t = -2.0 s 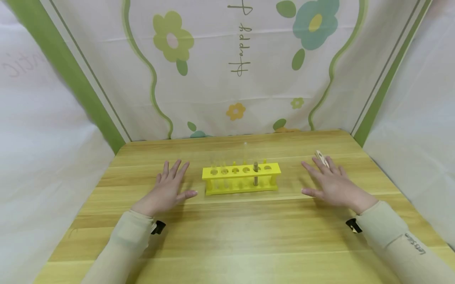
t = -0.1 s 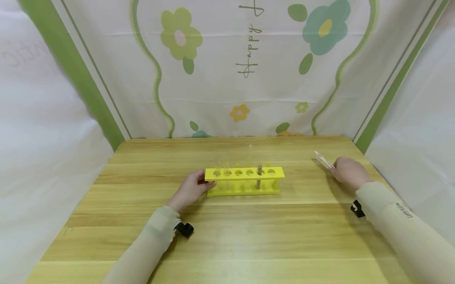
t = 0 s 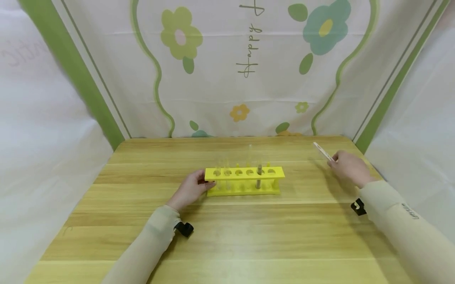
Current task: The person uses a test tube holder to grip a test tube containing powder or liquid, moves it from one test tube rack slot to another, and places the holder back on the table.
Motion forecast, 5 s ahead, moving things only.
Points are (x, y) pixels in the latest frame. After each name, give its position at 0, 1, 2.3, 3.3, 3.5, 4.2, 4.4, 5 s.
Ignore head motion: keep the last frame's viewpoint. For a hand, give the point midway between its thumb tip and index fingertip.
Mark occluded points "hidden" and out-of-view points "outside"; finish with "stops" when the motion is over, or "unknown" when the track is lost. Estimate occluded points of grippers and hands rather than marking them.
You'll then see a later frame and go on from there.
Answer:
wooden test tube holder: (326, 163) (285, 144) (277, 152) (274, 159) (274, 162) (273, 168) (274, 169) (275, 163)

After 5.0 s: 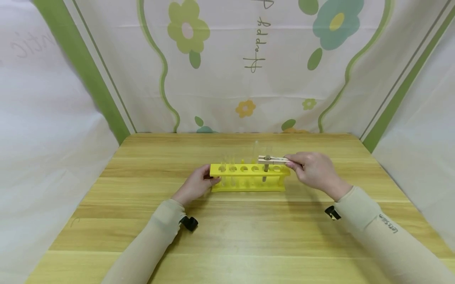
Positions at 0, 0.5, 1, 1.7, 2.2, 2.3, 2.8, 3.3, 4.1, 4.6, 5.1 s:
wooden test tube holder: (282, 160) (287, 149) (296, 135) (305, 120) (305, 122) (305, 123) (303, 131) (300, 143) (297, 152) (294, 157) (293, 160)
glass test tube with gray powder: (267, 163) (271, 151) (278, 137) (287, 122) (287, 124) (287, 125) (285, 132) (284, 143) (282, 151) (280, 156) (278, 161)
right hand: (287, 162) (293, 151) (302, 138) (314, 124) (314, 125) (314, 126) (310, 135) (307, 146) (303, 155) (301, 159) (300, 164)

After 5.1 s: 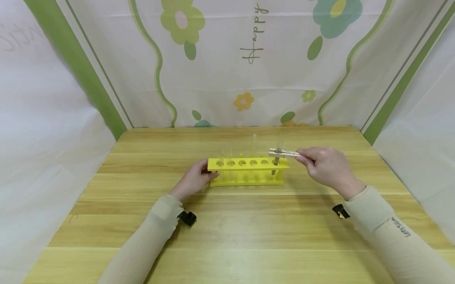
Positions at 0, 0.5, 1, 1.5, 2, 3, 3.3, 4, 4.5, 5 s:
wooden test tube holder: (292, 154) (290, 158) (290, 159) (290, 159) (293, 154) (307, 136) (316, 134) (328, 136) (335, 141) (335, 152)
right hand: (299, 157) (297, 161) (296, 162) (297, 161) (300, 156) (315, 139) (322, 137) (331, 140) (339, 145) (338, 158)

